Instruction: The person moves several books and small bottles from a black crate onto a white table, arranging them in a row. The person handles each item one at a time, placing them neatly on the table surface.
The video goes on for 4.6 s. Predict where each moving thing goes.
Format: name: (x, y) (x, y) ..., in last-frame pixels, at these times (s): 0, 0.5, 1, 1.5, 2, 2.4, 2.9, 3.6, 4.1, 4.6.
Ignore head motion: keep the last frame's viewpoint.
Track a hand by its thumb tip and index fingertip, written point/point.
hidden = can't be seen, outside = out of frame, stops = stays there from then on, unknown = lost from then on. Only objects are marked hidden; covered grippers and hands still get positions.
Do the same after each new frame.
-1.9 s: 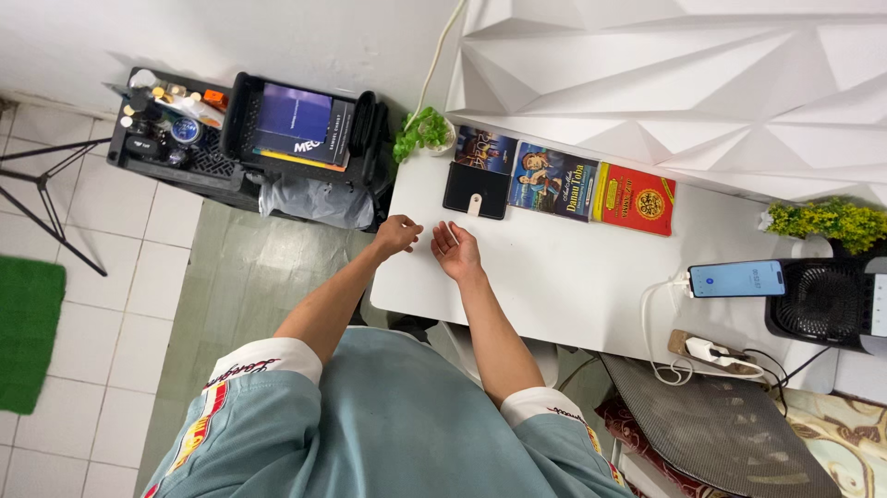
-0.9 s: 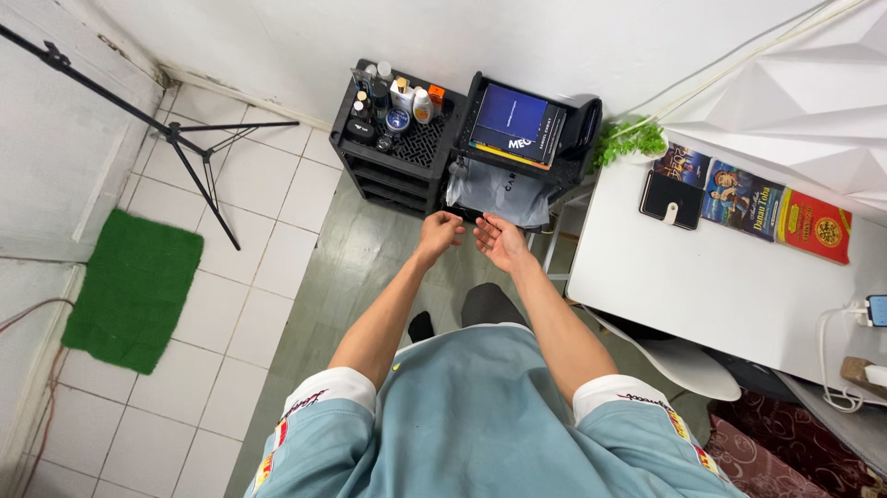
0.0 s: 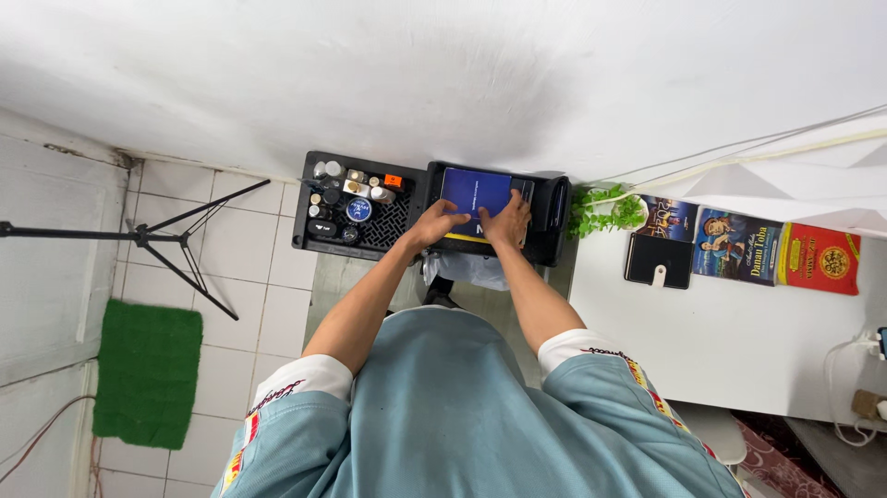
small blue booklet: (475, 194) (482, 199) (453, 199) (439, 234) (494, 348) (542, 356) (632, 322) (679, 245) (674, 233) (674, 230)
left hand: (467, 219)/(453, 211) (473, 213)/(461, 210) (454, 213)/(446, 214) (429, 244)/(430, 241) (470, 327)/(468, 329) (517, 331)/(512, 331) (585, 337)/(582, 331) (638, 279)/(633, 283) (626, 286)/(620, 290) (620, 287)/(614, 290)
right hand: (481, 214)/(513, 191) (479, 223)/(520, 204) (471, 220)/(492, 218) (446, 260)/(451, 257) (493, 374)/(488, 373) (535, 381)/(530, 379) (624, 347)/(619, 347) (667, 272)/(663, 277) (660, 256)/(656, 260) (657, 252)/(653, 256)

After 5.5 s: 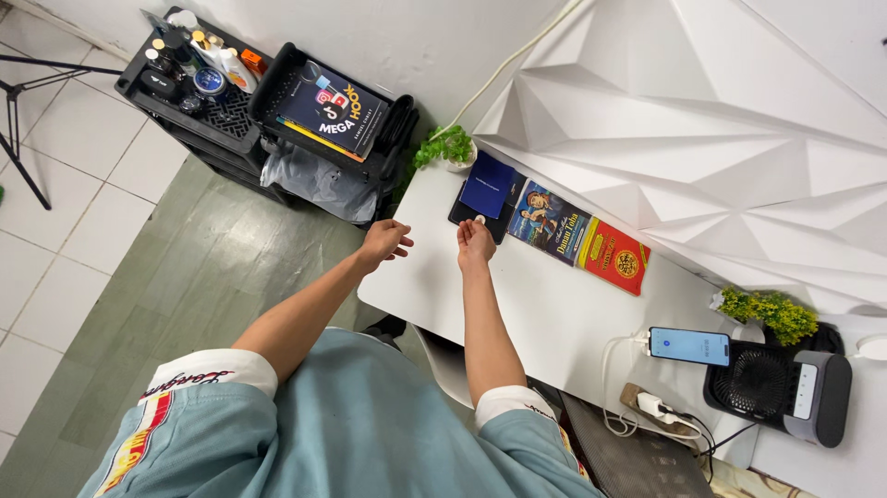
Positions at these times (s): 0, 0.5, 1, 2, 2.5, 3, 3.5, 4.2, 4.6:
dark Mega Hook book: (333, 111) (333, 111) (333, 111) (379, 152) (369, 144) (376, 160) (350, 227) (405, 341) (464, 374)
left hand: (407, 227)/(407, 234) (334, 191)/(334, 197) (295, 164)/(296, 172) (338, 136)/(315, 116) (324, 126)/(320, 122) (300, 118)/(288, 94) (304, 196)/(312, 182) (385, 334)/(390, 318) (459, 354)/(468, 344)
right hand: (476, 221)/(474, 219) (384, 191)/(387, 186) (347, 176)/(361, 171) (374, 154)/(395, 161) (365, 140)/(373, 146) (354, 168)/(365, 161) (334, 262)/(345, 256) (386, 410)/(411, 409) (474, 425)/(489, 424)

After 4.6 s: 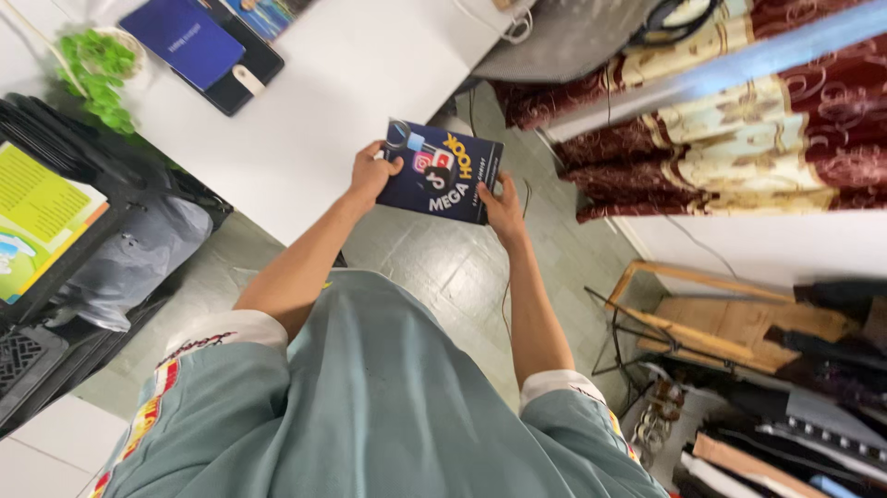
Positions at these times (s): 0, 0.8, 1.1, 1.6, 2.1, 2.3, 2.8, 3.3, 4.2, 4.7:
dark Mega Hook book: (439, 172) (434, 31) (427, 10) (428, 2) (423, 2) (422, 3) (424, 5) outside stops
left hand: (402, 159)/(398, 144) (399, 40)/(391, 33) (394, 32)/(383, 26) (396, 34)/(384, 30) (391, 44)/(384, 45) (390, 46)/(383, 45) (404, 58)/(394, 63) (394, 57)/(377, 65) (200, 251)/(201, 256) (123, 291)/(127, 297)
right hand: (479, 182)/(489, 169) (482, 49)/(482, 46) (477, 18)/(470, 20) (466, 26)/(459, 38) (454, 33)/(451, 41) (451, 34)/(449, 42) (447, 41)/(444, 54) (419, 42)/(411, 46) (208, 213)/(206, 216) (102, 192)/(102, 194)

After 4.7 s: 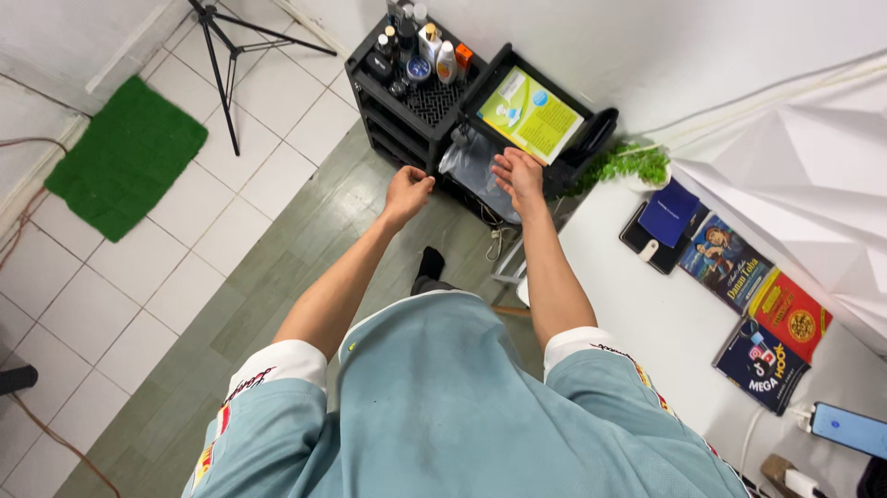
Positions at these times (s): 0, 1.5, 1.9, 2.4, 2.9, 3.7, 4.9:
lime green book: (531, 115) (520, 98) (515, 95) (500, 98) (497, 150) (459, 314) (644, 345)
left hand: (432, 177)/(424, 176) (502, 103)/(496, 104) (503, 109)/(496, 109) (493, 109)/(487, 111) (458, 142)/(458, 140) (433, 280)/(443, 282) (609, 331)/(608, 326)
right hand: (509, 151)/(505, 147) (514, 139)/(539, 147) (520, 141)/(539, 145) (529, 128)/(531, 130) (492, 207)/(495, 204) (436, 362)/(446, 359) (641, 394)/(649, 392)

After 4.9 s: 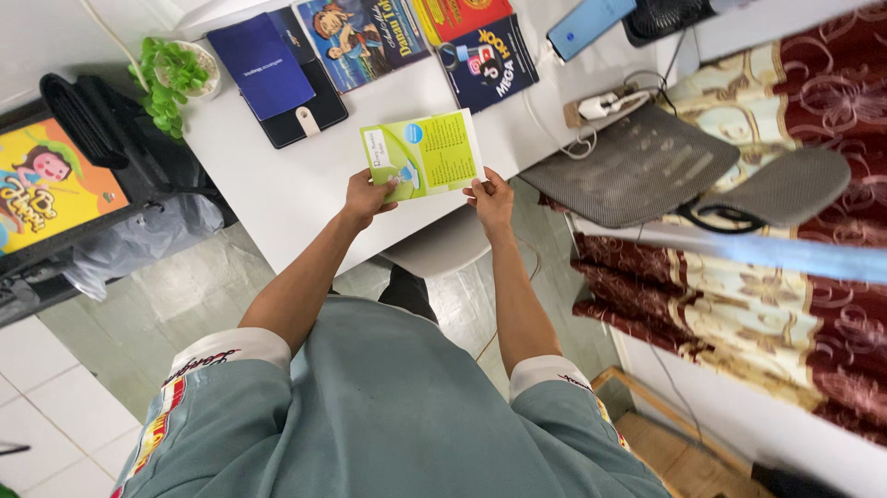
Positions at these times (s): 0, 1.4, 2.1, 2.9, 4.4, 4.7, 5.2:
lime green book: (423, 155) (388, 105) stops
yellow-orange cartoon book: (49, 183) (49, 183) (49, 183) (49, 183) (73, 171) (115, 257) (277, 322)
left hand: (396, 180)/(394, 175) (381, 161)/(352, 165) (275, 218)/(275, 223) (108, 284)/(118, 282) (13, 200)/outside (88, 262)/(99, 230) (247, 298)/(249, 298)
right hand: (475, 180)/(480, 168) (448, 137)/(447, 133) (324, 181)/(320, 170) (152, 181)/(155, 172) (94, 203)/(99, 202) (155, 286)/(161, 285) (303, 358)/(308, 354)

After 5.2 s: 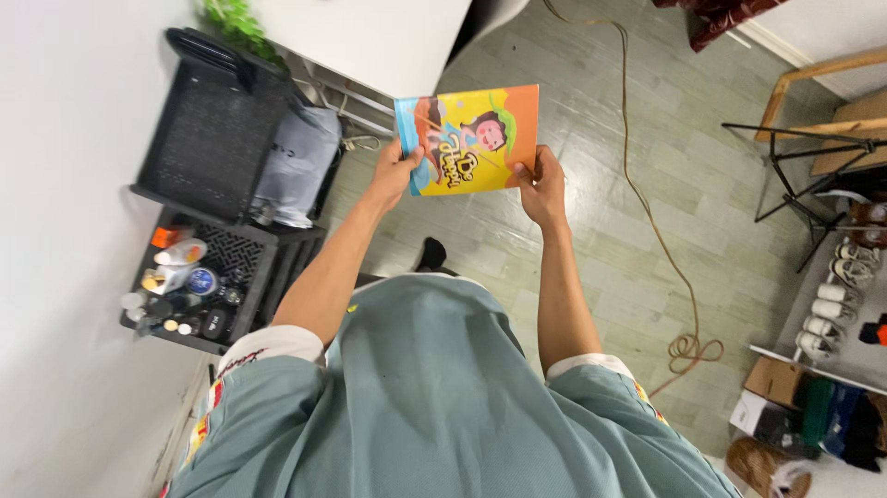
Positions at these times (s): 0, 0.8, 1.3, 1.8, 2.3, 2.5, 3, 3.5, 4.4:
yellow-orange cartoon book: (467, 140) (670, 11) outside outside outside outside outside stops
left hand: (422, 145)/(423, 146) (599, 17)/(594, 24) outside outside outside outside outside outside (384, 81)/(383, 80)
right hand: (514, 159)/(517, 154) (699, 51)/(699, 32) outside outside outside outside outside outside (383, 19)/outside

